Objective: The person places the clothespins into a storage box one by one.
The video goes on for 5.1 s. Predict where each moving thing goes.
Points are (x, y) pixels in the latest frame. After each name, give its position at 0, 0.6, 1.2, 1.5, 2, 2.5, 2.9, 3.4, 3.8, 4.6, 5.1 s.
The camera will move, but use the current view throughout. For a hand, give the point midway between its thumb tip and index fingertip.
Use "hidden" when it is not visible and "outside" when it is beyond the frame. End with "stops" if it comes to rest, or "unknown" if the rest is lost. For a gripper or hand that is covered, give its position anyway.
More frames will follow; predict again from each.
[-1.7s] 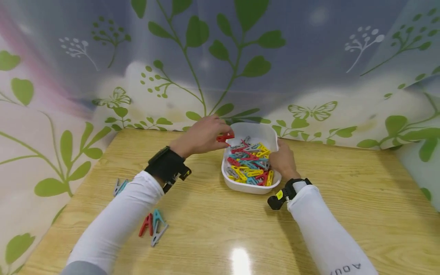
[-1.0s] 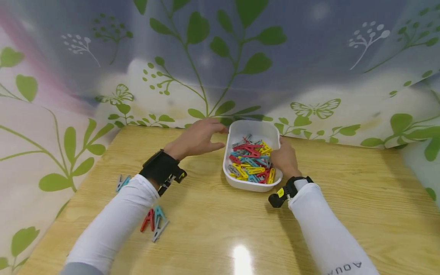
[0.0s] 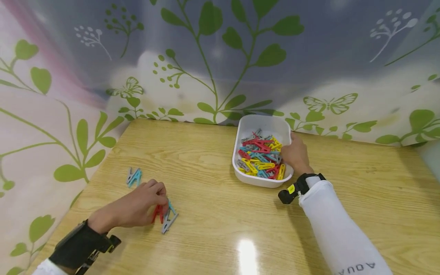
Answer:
red clothespin: (159, 212) (152, 219) (154, 214) (177, 175) (241, 139) hidden hidden hidden hidden hidden hidden
left hand: (163, 211) (158, 215) (163, 211) (186, 178) (244, 142) (240, 136) (218, 154) (185, 191) (175, 207) stops

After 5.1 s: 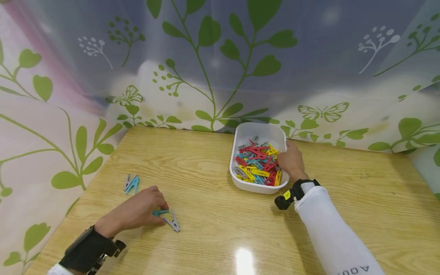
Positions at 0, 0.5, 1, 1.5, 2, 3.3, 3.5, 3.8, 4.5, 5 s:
turquoise clothespin: (160, 213) (167, 180) (228, 143) hidden hidden hidden hidden hidden hidden hidden
gray clothespin: (173, 223) (173, 223) (173, 223) (173, 223) (173, 223) (178, 219) (180, 218) (189, 210) (256, 141) hidden
left hand: (170, 214) (181, 182) (235, 148) (253, 140) (220, 164) (175, 214) (176, 214) (182, 205) (239, 147) (249, 133)

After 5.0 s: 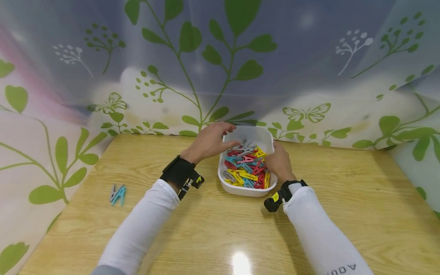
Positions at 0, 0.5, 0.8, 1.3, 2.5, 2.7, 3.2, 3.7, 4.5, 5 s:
gray clothespin: (113, 193) (113, 193) (112, 194) (112, 196) (114, 196) (115, 189) (176, 153) hidden hidden hidden
left hand: (236, 137) (212, 145) (171, 157) (124, 182) (121, 187) (124, 179) (179, 147) (236, 134) (209, 141) (154, 159)

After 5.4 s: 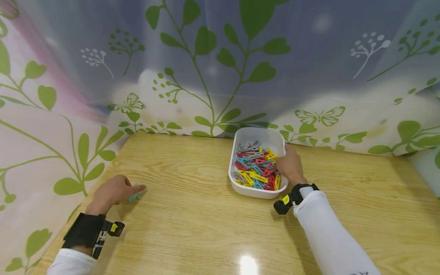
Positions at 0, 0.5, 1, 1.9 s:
turquoise clothespin: (135, 195) (135, 190) (147, 174) hidden
left hand: (142, 189) (139, 198) (153, 180) unknown

